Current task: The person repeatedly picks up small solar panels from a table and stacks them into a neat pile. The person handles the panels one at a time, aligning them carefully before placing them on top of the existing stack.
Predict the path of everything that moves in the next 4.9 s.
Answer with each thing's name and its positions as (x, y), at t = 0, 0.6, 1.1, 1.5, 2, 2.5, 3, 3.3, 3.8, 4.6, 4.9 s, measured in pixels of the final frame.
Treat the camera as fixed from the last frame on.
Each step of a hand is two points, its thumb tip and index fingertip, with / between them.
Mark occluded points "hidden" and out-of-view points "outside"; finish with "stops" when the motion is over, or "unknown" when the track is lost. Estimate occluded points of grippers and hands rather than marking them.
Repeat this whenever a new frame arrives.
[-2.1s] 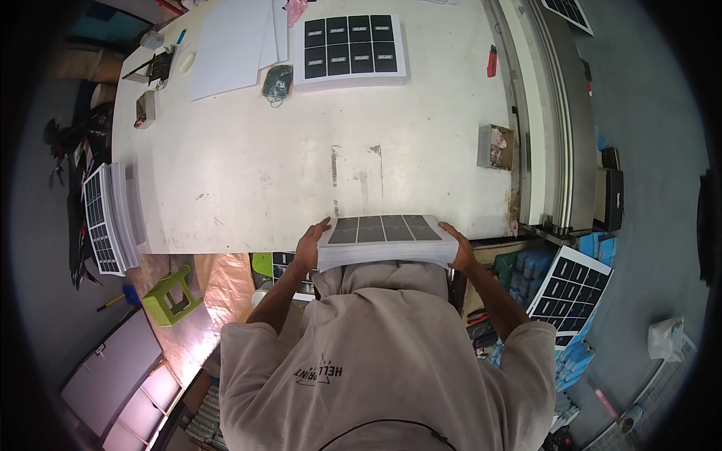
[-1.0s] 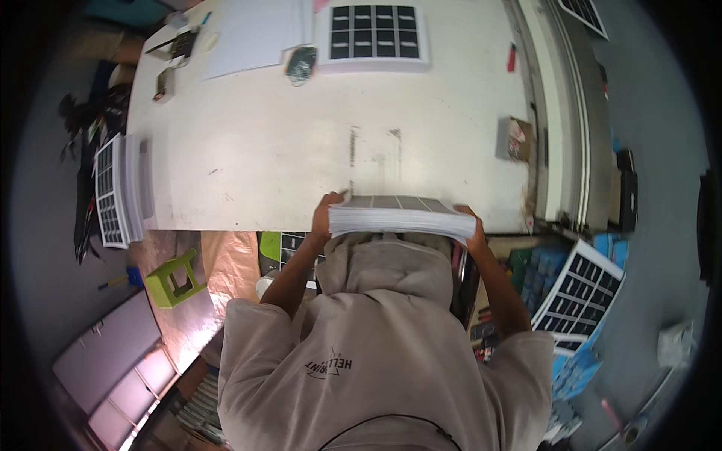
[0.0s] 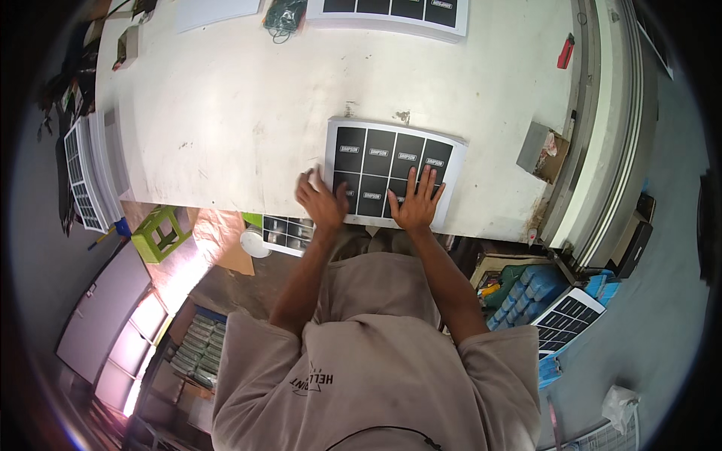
left hand: (350, 185)/(322, 164) (375, 188)/(355, 167) (361, 177)/(340, 157) (363, 178)/(341, 161) (389, 168)/(349, 167) (383, 154)/(342, 161) (391, 145)/(349, 133) (359, 154)/(320, 143) (351, 171)/(316, 160) (356, 173)/(323, 163) (358, 171)/(324, 161)
right hand: (391, 192)/(415, 168) (386, 183)/(413, 169) (381, 176)/(413, 161) (409, 194)/(429, 170) (410, 195)/(430, 171) (409, 196)/(428, 171) (404, 205)/(424, 181) (405, 195)/(427, 171) (378, 151)/(429, 154) (383, 129)/(430, 132) (365, 125)/(401, 103)

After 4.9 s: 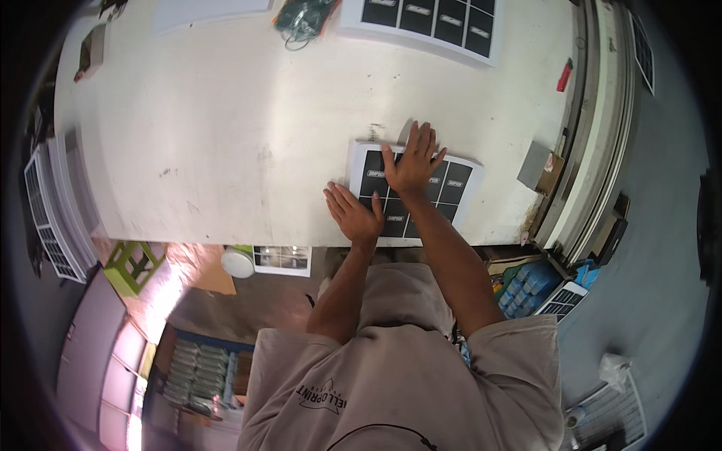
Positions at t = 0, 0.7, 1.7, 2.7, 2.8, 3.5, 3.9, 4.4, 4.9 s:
left hand: (375, 194)/(338, 185) (385, 205)/(341, 188) (380, 196)/(343, 186) (416, 203)/(390, 189) (416, 203)/(390, 188) (422, 207)/(389, 191) (394, 209)/(369, 182) (385, 207)/(356, 183) (376, 207)/(355, 182)
right hand: (384, 147)/(421, 125) (356, 177)/(399, 141) (370, 150)/(396, 117) (429, 173)/(444, 139) (435, 172)/(451, 138) (429, 200)/(456, 177) (430, 184)/(461, 170) (386, 195)/(393, 159) (353, 217)/(355, 173)

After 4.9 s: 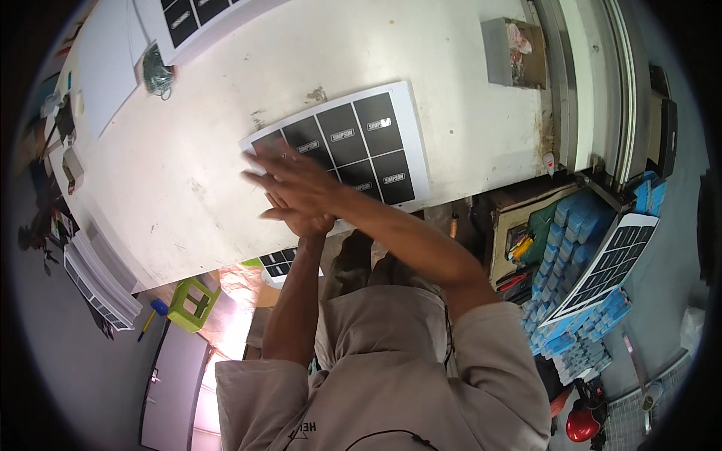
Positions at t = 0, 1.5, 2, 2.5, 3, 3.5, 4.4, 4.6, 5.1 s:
left hand: (325, 189)/(289, 173) (314, 187)/(275, 176) (319, 176)/(284, 162) (363, 180)/(320, 171) (306, 188)/(260, 184) (310, 192)/(264, 188) (253, 116)/(220, 126) (281, 107)/(250, 89) (350, 120)/(304, 90)
right hand: (263, 217)/(244, 174) (330, 176)/(331, 135) (377, 179)/(393, 149) (378, 176)/(390, 148) (381, 171)/(396, 139) (278, 127)/(290, 84) (349, 99)/(362, 60) (352, 96)/(367, 64) (355, 89)/(369, 60)

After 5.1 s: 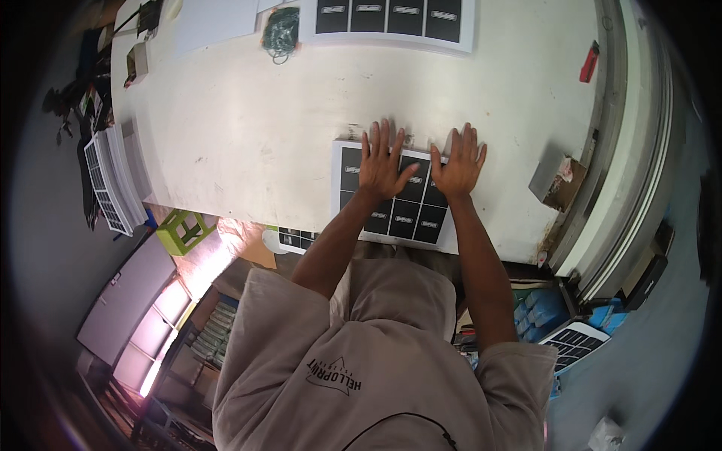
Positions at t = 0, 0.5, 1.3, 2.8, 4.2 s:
stack of black-panel printed sheets: (396, 196) (396, 196) (396, 196) (394, 186) (379, 244)
left hand: (421, 168)/(399, 127) (407, 179)/(390, 133) (396, 182)/(370, 148) (342, 188)/(327, 194) (288, 196)/(320, 181)
right hand: (436, 147)/(457, 131) (437, 148)/(457, 131) (436, 145)/(457, 129) (440, 200)/(451, 209) (482, 240)/(458, 217)

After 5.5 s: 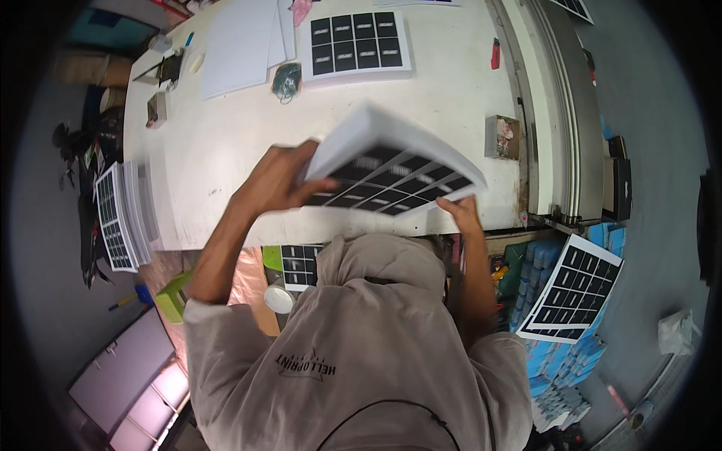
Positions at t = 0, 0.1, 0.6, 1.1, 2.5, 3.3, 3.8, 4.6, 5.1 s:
stack of black-panel printed sheets: (390, 169) (394, 210) (393, 204) (368, 216) (345, 215) (345, 214) (380, 181) (386, 217) (386, 220)
left hand: (327, 183)/(318, 160) (308, 206)/(314, 182) (244, 186)/(243, 184) (225, 195)/(221, 197) (344, 222)/(349, 189) (271, 224)/(255, 216) (328, 173)/(332, 163) (337, 241)/(341, 218) (337, 242)/(339, 217)
right hand: (440, 198)/(440, 188) (470, 198)/(471, 182) (543, 230)/(559, 238) (533, 230)/(548, 240) (429, 199)/(443, 179) (360, 222)/(353, 207) (434, 179)/(440, 162) (447, 226)/(444, 209) (420, 209)/(436, 198)

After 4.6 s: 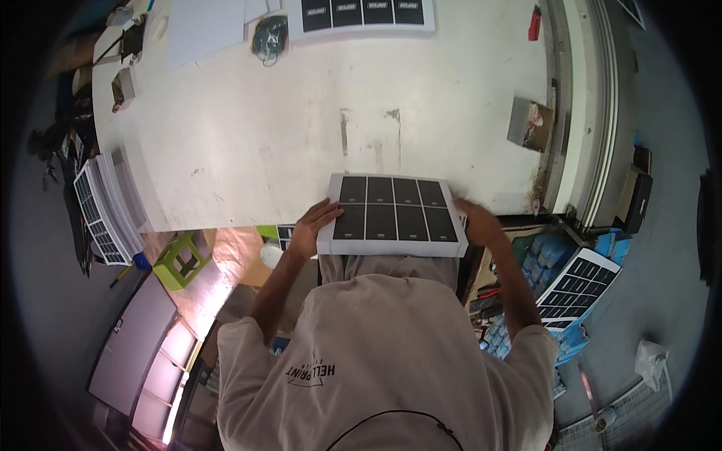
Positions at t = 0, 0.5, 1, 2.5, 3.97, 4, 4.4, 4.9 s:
stack of black-panel printed sheets: (394, 213) (387, 211) (377, 213) (384, 186) (351, 3) stops
stack of black-panel printed sheets: (362, 10) (362, 10) (362, 10) (362, 10) outside outside outside (374, 100)
left hand: (338, 232)/(342, 207) (338, 232)/(339, 204) (337, 226)/(295, 194) (327, 167)/(330, 159) (310, 6)/(297, 21) (310, 7)/(297, 20) outside/(318, 10) (325, 158)/(316, 151)
right hand: (458, 215)/(455, 193) (430, 193)/(447, 177) (335, 218)/(341, 188) (452, 168)/(447, 161) (412, 7)/(417, 24) (411, 8)/(415, 23) (434, 10)/(430, 21) (443, 172)/(445, 156)

